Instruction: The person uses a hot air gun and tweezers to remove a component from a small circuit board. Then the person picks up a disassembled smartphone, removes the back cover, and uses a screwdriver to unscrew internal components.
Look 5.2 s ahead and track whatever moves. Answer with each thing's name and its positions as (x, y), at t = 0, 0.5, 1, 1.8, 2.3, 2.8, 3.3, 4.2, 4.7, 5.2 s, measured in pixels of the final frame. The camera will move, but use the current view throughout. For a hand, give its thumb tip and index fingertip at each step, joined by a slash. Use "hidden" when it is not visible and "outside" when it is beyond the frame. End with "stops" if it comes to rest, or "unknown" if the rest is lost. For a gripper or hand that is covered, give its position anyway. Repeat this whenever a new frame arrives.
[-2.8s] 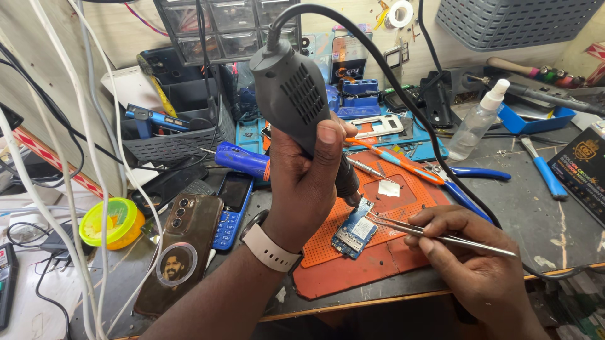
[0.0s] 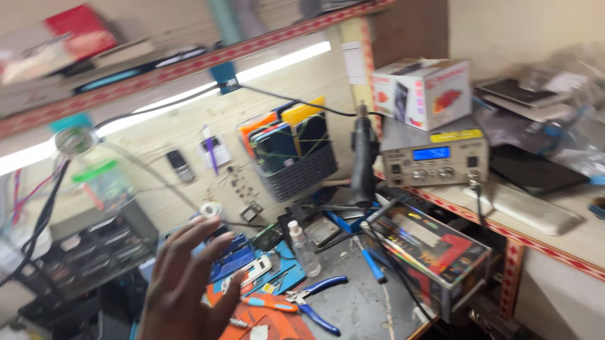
left hand: (239, 275)/(225, 239) (216, 306)/(211, 310) (221, 335)/(226, 329) outside/(233, 338) outside/(231, 339) outside/(231, 337) outside/(231, 337) outside/(230, 338) outside outside

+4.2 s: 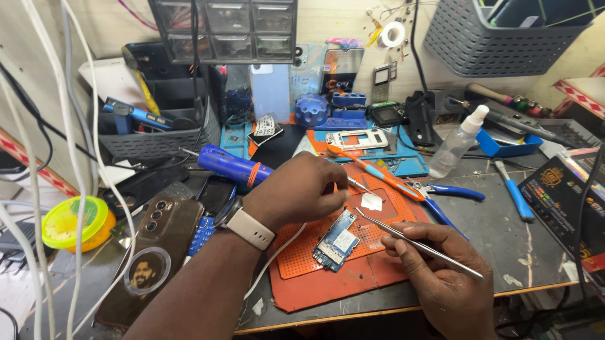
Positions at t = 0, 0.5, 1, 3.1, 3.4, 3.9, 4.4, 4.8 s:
metal tweezers: (419, 246) (411, 244) (403, 246) (394, 207) (387, 179) (419, 145) (430, 137) (414, 127)
left hand: (346, 196)/(345, 190) (373, 249)/(376, 210) (381, 265)/(378, 235) (373, 225)/(369, 212) (369, 197)/(367, 186) (365, 171)/(348, 160) (342, 152)/(327, 152) (343, 215)/(350, 205)
right hand: (405, 247)/(405, 233) (398, 247)/(398, 233) (391, 252)/(393, 243) (544, 211)/(582, 163) (427, 235)/(440, 172) (431, 121)/(420, 138) (415, 133)/(419, 130) (405, 127)/(393, 127)

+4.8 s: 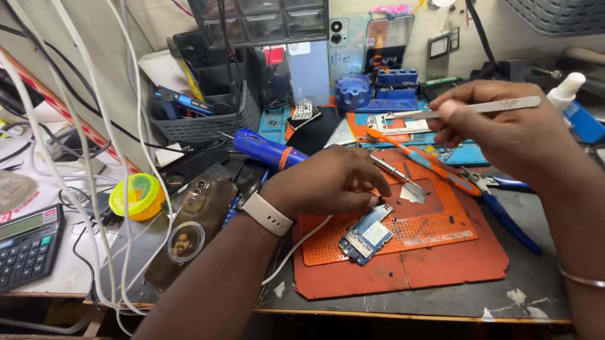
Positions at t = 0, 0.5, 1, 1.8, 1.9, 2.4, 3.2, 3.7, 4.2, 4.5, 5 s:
metal tweezers: (463, 110) (467, 117) (484, 116) (455, 126) (455, 128) (463, 132) (463, 137) (458, 131) (457, 148) (429, 148) (410, 137)
left hand: (369, 208)/(378, 198) (361, 203)/(370, 195) (382, 198)/(378, 189) (358, 192)/(364, 188) (356, 187)/(361, 185) (357, 188)/(363, 181) (340, 149)/(343, 142) (359, 171)/(370, 163) (388, 176)/(390, 154) (381, 172)/(380, 152) (379, 157)/(373, 146)
right hand: (449, 110)/(438, 110) (435, 126)/(432, 119) (439, 133)/(433, 128) (433, 135)/(430, 133) (431, 141)/(429, 140) (429, 148)/(431, 149) (428, 157)/(427, 152) (425, 148)/(421, 143) (415, 169)/(413, 164) (395, 171)/(399, 160) (457, 142)/(468, 132)

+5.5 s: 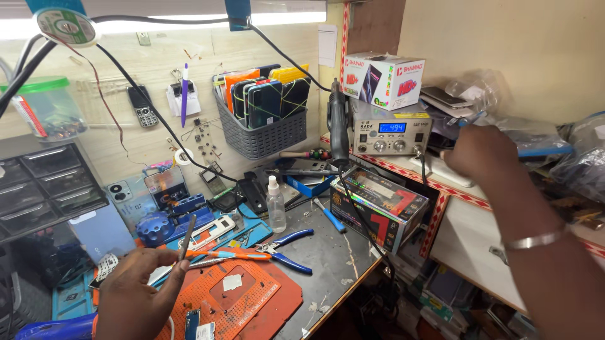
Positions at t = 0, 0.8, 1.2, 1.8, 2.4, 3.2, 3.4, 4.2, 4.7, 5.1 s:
metal tweezers: (186, 242) (178, 255) (165, 279) (180, 272) (180, 272) (180, 272) hidden hidden hidden hidden
small blue circuit board: (199, 329) (199, 329) (199, 329) (190, 320) (178, 301) (178, 304) (173, 307) (149, 322) stops
black smartphone: (442, 144) (357, 186) (294, 216) (215, 215) (216, 222) (209, 228) (197, 233) (106, 262) (86, 271) (91, 270)
left hand: (183, 263)/(175, 258) (182, 267)/(173, 266) (166, 279)/(153, 265) outside/(176, 254) (187, 314)/(185, 270) (195, 309)/(193, 290) (212, 287)/(179, 242) (134, 248)/(109, 245) (138, 250)/(113, 242) (142, 247)/(108, 241)

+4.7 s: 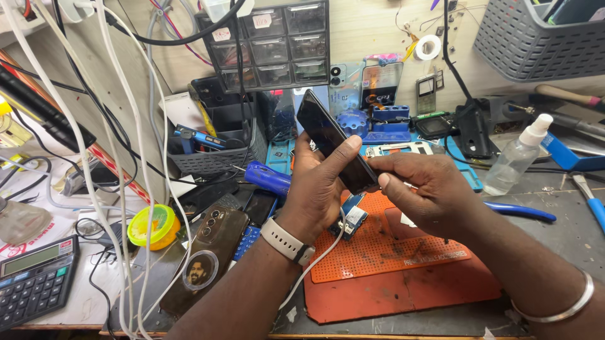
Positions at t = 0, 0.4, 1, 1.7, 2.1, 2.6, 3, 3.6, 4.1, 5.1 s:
black smartphone: (337, 142) (336, 143) (345, 142) (348, 145) (344, 140) (363, 175) (370, 183) (402, 162) (400, 165) (400, 169)
left hand: (353, 143)/(331, 125) (356, 142)/(328, 123) (363, 146)/(337, 117) (350, 146)/(329, 108) (341, 139)/(322, 105) (358, 157)/(369, 152) (368, 167)/(373, 163) (417, 197)/(423, 181) (411, 189)/(403, 186) (386, 187)/(388, 170)
right hand: (385, 180)/(367, 167) (382, 177)/(362, 163) (388, 174)/(372, 167) (385, 187)/(359, 153) (380, 197)/(357, 143) (370, 224)/(380, 199) (370, 226)/(380, 211) (439, 149)/(448, 138) (426, 157)/(448, 137) (398, 189)/(437, 158)

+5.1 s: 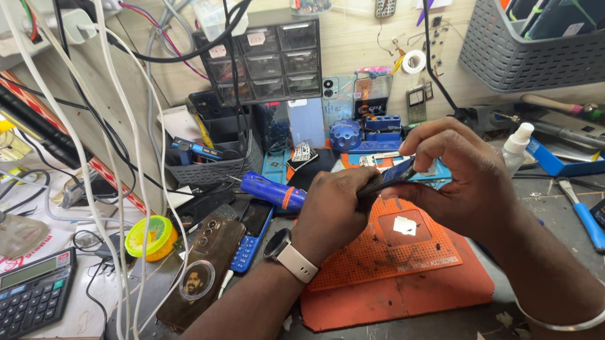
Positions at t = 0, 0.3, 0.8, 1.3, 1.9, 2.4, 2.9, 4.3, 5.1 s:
black smartphone: (389, 178) (387, 181) (396, 148) (389, 144) (392, 147) (375, 160) (360, 159) (362, 143) (386, 158)
left hand: (377, 194)/(379, 178) (367, 195)/(372, 181) (361, 160)/(353, 155) (362, 160)/(353, 151) (362, 162)/(355, 151) (367, 169)/(358, 156) (353, 175)/(361, 161) (337, 161)/(339, 145) (365, 168)/(365, 155)
right hand: (387, 197)/(423, 166) (385, 198)/(420, 176) (436, 138)/(466, 125) (421, 140)/(452, 126) (424, 148)/(455, 136) (390, 169)/(415, 151) (381, 181)/(388, 167) (397, 233)/(396, 218) (401, 167)/(431, 148)

